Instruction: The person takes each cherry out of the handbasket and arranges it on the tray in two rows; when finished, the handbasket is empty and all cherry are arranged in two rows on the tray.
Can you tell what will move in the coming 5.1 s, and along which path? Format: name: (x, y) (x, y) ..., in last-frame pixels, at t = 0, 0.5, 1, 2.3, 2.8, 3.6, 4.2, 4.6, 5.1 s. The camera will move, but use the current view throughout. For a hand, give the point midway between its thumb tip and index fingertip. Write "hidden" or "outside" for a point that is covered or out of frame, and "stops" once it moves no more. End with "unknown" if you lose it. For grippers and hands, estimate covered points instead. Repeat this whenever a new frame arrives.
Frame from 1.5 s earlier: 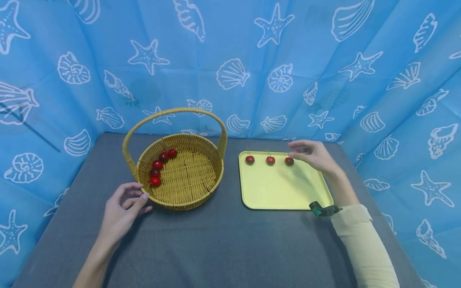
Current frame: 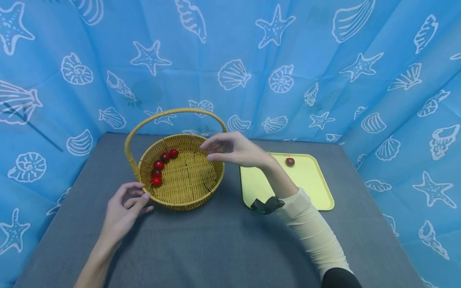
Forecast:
bright red cherry: (156, 182) (156, 182) (156, 182) (155, 188) (156, 185) (164, 171) (189, 165) (218, 161) (252, 154)
right hand: (209, 155) (180, 152) (161, 156) (159, 188) (159, 185) (168, 173) (193, 167) (221, 164) (255, 159)

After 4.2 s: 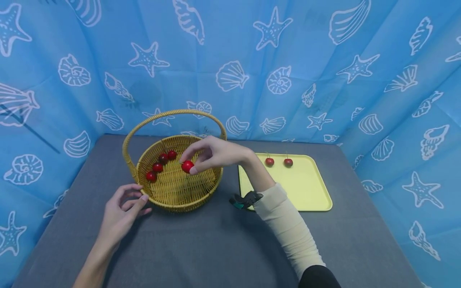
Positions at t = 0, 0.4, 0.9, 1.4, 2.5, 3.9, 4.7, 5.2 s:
bright red cherry: (187, 166) (216, 162) (250, 155) (276, 153) (305, 160) (304, 163) stops
right hand: (191, 168) (219, 165) (253, 160) (280, 157) (307, 161) (309, 162) (302, 151) (287, 150)

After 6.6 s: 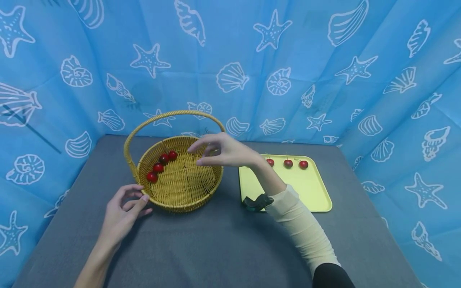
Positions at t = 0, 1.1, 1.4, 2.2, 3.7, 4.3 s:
dark red cherry: (152, 177) (152, 177) (152, 177) (154, 187) (157, 175) (171, 173)
right hand: (198, 159) (156, 165) (156, 173) (158, 186) (161, 177) (174, 175)

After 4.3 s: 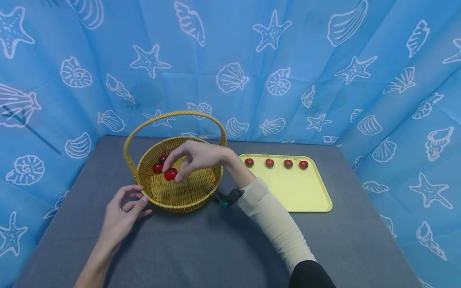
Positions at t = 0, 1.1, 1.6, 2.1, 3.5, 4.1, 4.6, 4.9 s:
dark red cherry: (171, 174) (246, 150) (266, 150) (272, 160) (255, 171) (252, 175) stops
right hand: (174, 176) (249, 153) (270, 152) (274, 166) (258, 175) (256, 178) stops

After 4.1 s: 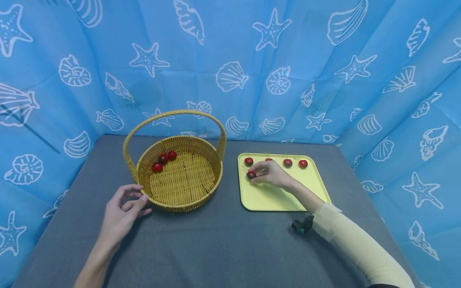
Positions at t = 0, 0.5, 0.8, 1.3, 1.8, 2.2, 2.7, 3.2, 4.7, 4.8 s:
red cherry: (157, 167) (157, 167) (157, 167) (157, 167) (157, 167) (157, 167) (157, 167) (157, 167) (154, 176) (153, 176)
right hand: (255, 177) (254, 179) (254, 179) (258, 172) (256, 165) (244, 164) (214, 158) (184, 152) (158, 175) (157, 176)

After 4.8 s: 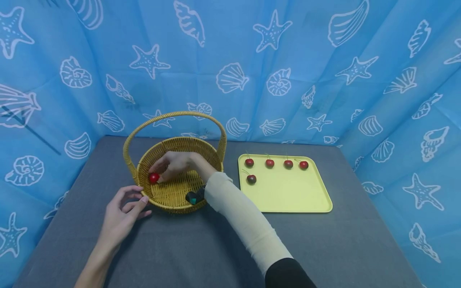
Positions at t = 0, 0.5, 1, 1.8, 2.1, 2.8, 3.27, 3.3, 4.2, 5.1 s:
red cherry: (153, 178) (152, 181) (151, 182) (152, 174) (157, 171) (191, 167) (233, 163) (236, 162) (272, 162) (272, 174)
right hand: (158, 177) (156, 180) (155, 182) (155, 176) (160, 173) (195, 169) (236, 166) (238, 166) (273, 165) (276, 177)

